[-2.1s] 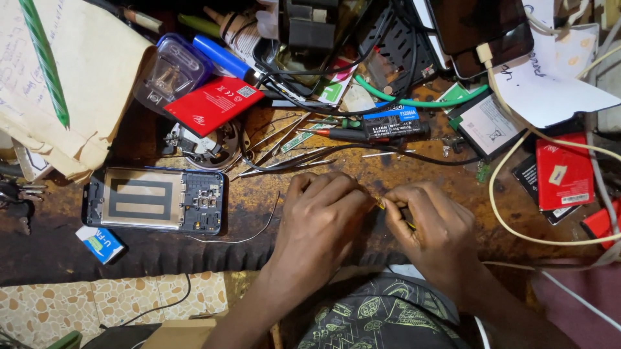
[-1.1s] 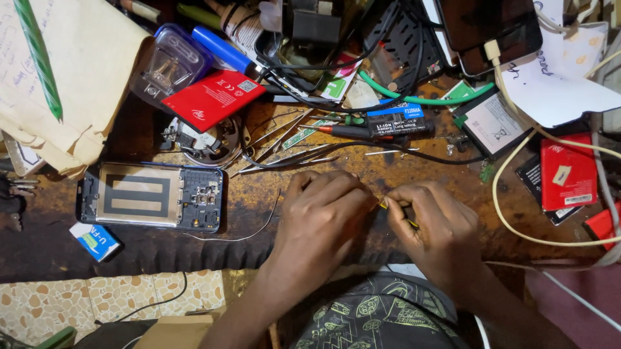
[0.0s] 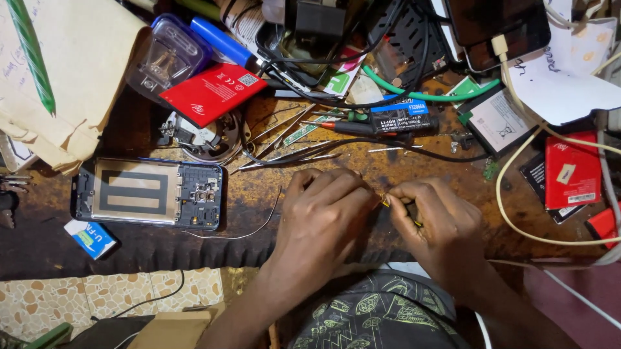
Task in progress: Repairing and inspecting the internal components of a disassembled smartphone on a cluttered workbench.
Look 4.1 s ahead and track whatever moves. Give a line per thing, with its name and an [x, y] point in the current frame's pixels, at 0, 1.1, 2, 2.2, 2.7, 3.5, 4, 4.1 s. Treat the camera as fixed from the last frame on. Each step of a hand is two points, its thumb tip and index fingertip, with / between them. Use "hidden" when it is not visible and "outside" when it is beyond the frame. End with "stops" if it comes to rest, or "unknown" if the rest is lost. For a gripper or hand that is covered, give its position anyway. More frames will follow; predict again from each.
red-orange phone battery: hidden hidden [343, 217] [332, 221] [335, 220] [343, 216] [335, 216] [329, 221]
thin yellow and white LED strip: [403, 213] [393, 207] [403, 209] [395, 202] [397, 209] [397, 209] [397, 209] [390, 203]
short thin wire: hidden hidden hidden [383, 209] [373, 211] [374, 218] stops
left hand: [369, 215]/[370, 202] [374, 202]/[374, 202] [375, 210]/[375, 198] [363, 216]/[363, 204] [345, 218]/[345, 205] [337, 236]/[361, 182] [343, 223]/[351, 195] [352, 224]/[353, 201]
right hand: [391, 197]/[398, 194] [401, 194]/[401, 195] [433, 229]/[432, 214] [418, 240]/[412, 212] [390, 225]/[389, 185] [443, 216]/[438, 195] [412, 213]/[405, 177] [402, 215]/[396, 183]

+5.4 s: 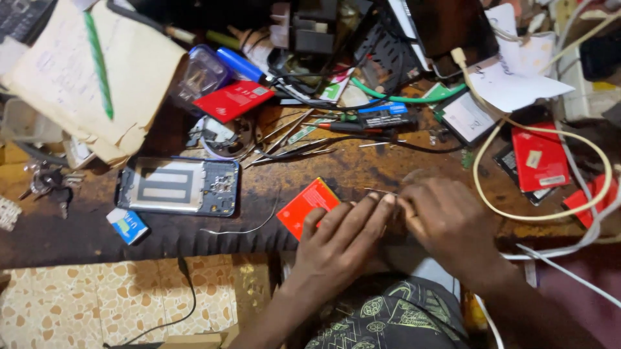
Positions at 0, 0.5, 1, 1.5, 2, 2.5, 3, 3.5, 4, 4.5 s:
red-orange phone battery: [307, 208] [307, 208] [307, 208] [307, 208] [316, 206] [316, 203] [315, 201] [324, 208] [332, 206] [344, 203]
thin yellow and white LED strip: [384, 193] [392, 198] [388, 196] [381, 198] [376, 200] [378, 198] [380, 180] [363, 172] [387, 175] [387, 175]
short thin wire: [359, 195] [359, 195] [359, 195] [359, 195] [359, 195] [359, 195] [359, 195] [359, 195] [363, 204] [401, 204]
left hand: [382, 237]/[387, 201] [388, 225]/[388, 198] [388, 225]/[387, 197] [358, 233]/[355, 218] [332, 216]/[327, 188] [335, 220]/[336, 197] [342, 211]/[341, 194] [342, 208]/[341, 198] [348, 209]/[349, 200] [400, 214]/[393, 192]
right hand: [401, 198]/[406, 196] [428, 207]/[429, 195] [425, 199]/[424, 186] [394, 201]/[386, 179] [376, 201]/[372, 191] [390, 208]/[388, 191] [397, 190]/[398, 183] [382, 204]/[370, 173] [374, 202]/[375, 194] [409, 203]/[410, 203]

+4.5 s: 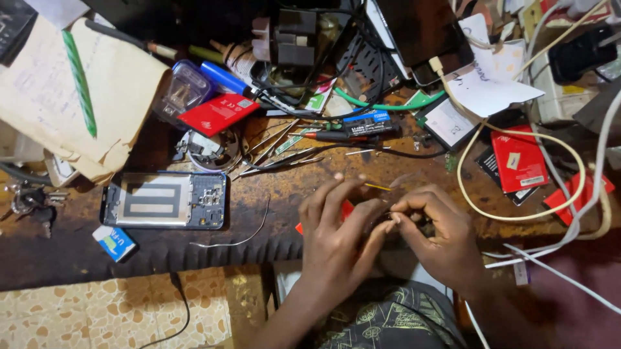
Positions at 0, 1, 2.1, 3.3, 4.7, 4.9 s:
red-orange phone battery: [330, 215] [330, 215] [330, 215] [330, 215] hidden [369, 193]
thin yellow and white LED strip: [376, 186] [376, 186] [369, 180] [376, 180] [363, 174] [363, 174]
short thin wire: [387, 213] [399, 212] [381, 212] [387, 215] [390, 198] [390, 204]
left hand: [387, 224]/[380, 202] [388, 214]/[391, 200] [344, 173]/[355, 160] [346, 185]/[361, 180] [388, 242]/[371, 198] [380, 219]/[372, 195]
right hand: [396, 212]/[398, 212] [405, 215]/[406, 215] [402, 202]/[403, 202] [405, 203]/[407, 203] [402, 185]/[401, 183] [404, 194]/[402, 190]

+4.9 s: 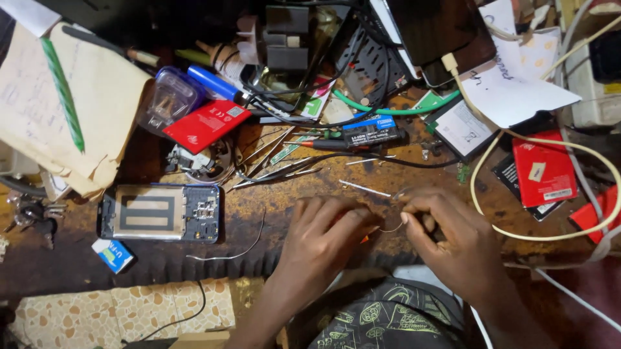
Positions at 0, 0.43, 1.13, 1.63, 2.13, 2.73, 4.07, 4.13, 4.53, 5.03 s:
thin yellow and white LED strip: [365, 188] [365, 188] [365, 188] [365, 188] [365, 188] [362, 187] [387, 191] stops
short thin wire: [392, 230] [394, 223] [384, 228] [384, 230] [390, 225] [384, 223] [394, 221] stops
left hand: [381, 243]/[373, 216] [372, 230]/[368, 214] [362, 218]/[352, 203] [362, 219]/[361, 211] [382, 222]/[377, 211] [371, 216]/[370, 203] [377, 209]/[381, 197] [379, 207]/[380, 198] [376, 208]/[380, 191] [377, 207]/[380, 190]
right hand: [409, 213]/[407, 209] [419, 215]/[419, 214] [402, 213]/[404, 207] [403, 213]/[406, 211] [405, 208]/[409, 204] [382, 214]/[375, 191] [406, 207]/[408, 191] stops

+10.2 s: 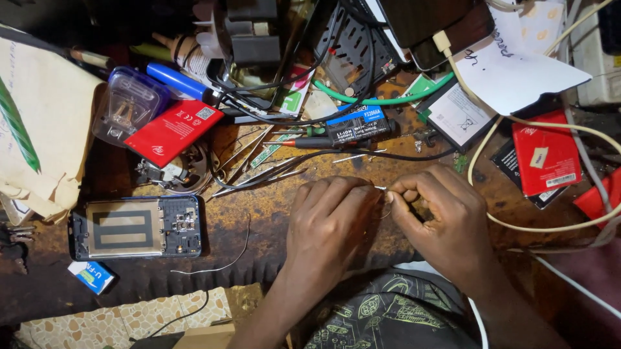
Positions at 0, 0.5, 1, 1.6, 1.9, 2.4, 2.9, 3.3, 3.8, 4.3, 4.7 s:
left hand: [373, 206]/[374, 194] [373, 203]/[373, 192] [373, 203]/[373, 191] [370, 203]/[372, 189] [362, 212]/[367, 194] [374, 206]/[370, 189] [374, 202]/[370, 190] [373, 203]/[373, 189] [374, 202]/[373, 190] [376, 200]/[374, 189] [378, 199]/[377, 190]

